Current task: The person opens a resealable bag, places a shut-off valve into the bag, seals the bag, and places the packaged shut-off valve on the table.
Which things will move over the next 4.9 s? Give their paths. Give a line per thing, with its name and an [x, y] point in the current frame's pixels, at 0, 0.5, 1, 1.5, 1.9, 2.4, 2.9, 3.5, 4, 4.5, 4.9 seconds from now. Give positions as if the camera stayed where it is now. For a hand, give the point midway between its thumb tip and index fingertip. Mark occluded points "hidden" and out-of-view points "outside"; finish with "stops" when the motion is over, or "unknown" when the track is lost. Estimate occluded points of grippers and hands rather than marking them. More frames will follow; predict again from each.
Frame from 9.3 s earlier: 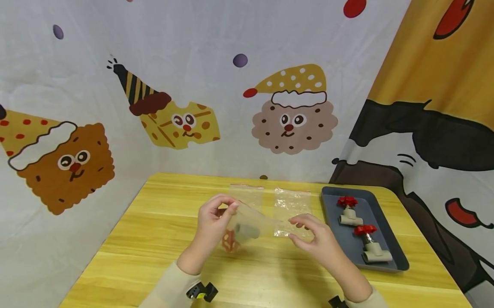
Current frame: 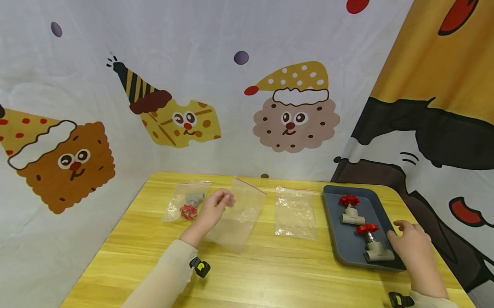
clear resealable bag with red zip: [238, 215] [243, 216] [248, 218] [249, 220] [248, 223] [252, 229] [251, 238] stops
left hand: [233, 196] [238, 198] [243, 201] [246, 204] [245, 203] [253, 210] [258, 220] [258, 226] stops
right hand: [396, 229] [327, 211] [289, 208] [278, 208] [277, 215] [274, 222] [271, 231] [267, 234] stops

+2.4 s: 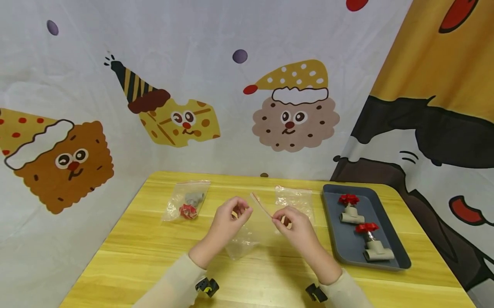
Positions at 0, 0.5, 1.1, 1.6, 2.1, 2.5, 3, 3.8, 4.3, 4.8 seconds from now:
clear resealable bag with red zip: [251, 228] [250, 238] [250, 240] [251, 240] [252, 240] [253, 240] [256, 239] [259, 239] [254, 240] [248, 238]
left hand: [253, 209] [257, 219] [257, 225] [258, 226] [261, 228] [259, 228] [255, 232] [249, 234] [256, 232] [258, 229]
right hand: [274, 221] [270, 231] [266, 234] [265, 234] [265, 231] [266, 231] [273, 227] [287, 222] [276, 222] [263, 236]

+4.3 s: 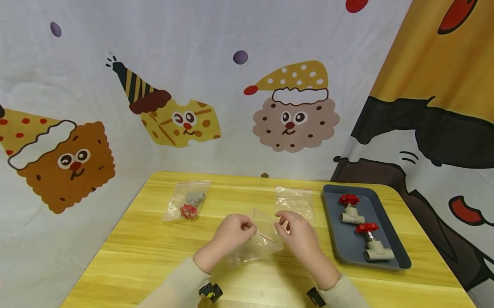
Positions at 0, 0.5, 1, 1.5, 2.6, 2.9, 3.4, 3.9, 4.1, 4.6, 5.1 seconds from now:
clear resealable bag with red zip: [255, 240] [249, 238] [246, 232] [246, 235] [245, 233] stops
left hand: [256, 232] [258, 229] [251, 203] [255, 205] [256, 207] [254, 206] stops
right hand: [276, 222] [263, 236] [268, 234] [265, 229] [264, 233] [279, 224] [336, 218] [369, 228] [371, 234] [373, 247] [374, 250]

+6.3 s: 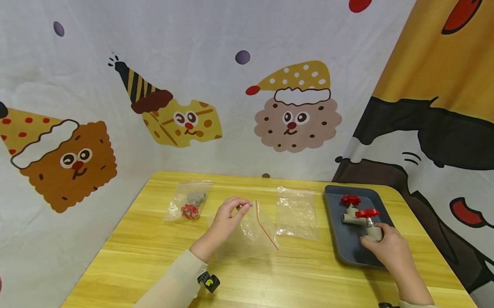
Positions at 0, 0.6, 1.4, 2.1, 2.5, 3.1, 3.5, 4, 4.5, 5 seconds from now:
gray shut-off valve with red handwheel: [372, 228] [363, 220] [354, 222] [336, 219] [327, 220] [314, 221] [306, 217] [290, 215] [286, 215] [281, 219]
right hand: [372, 233] [364, 224] [357, 221] [347, 219] [338, 220] [324, 219] [315, 222] [296, 224] [290, 224] [287, 229]

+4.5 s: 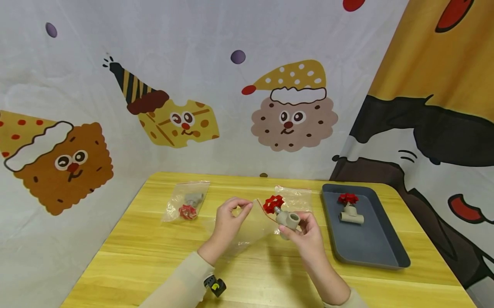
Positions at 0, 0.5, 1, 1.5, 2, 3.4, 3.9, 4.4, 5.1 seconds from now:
gray shut-off valve with red handwheel: [283, 215] [278, 219] [277, 222] [278, 223] [278, 223] [267, 225] [264, 226] [263, 229] [260, 231]
left hand: [254, 205] [251, 202] [251, 203] [257, 210] [258, 212] [261, 213] [264, 213] [266, 213] [268, 214]
right hand: [287, 224] [285, 228] [284, 227] [286, 221] [285, 220] [276, 221] [274, 222] [272, 224] [268, 226]

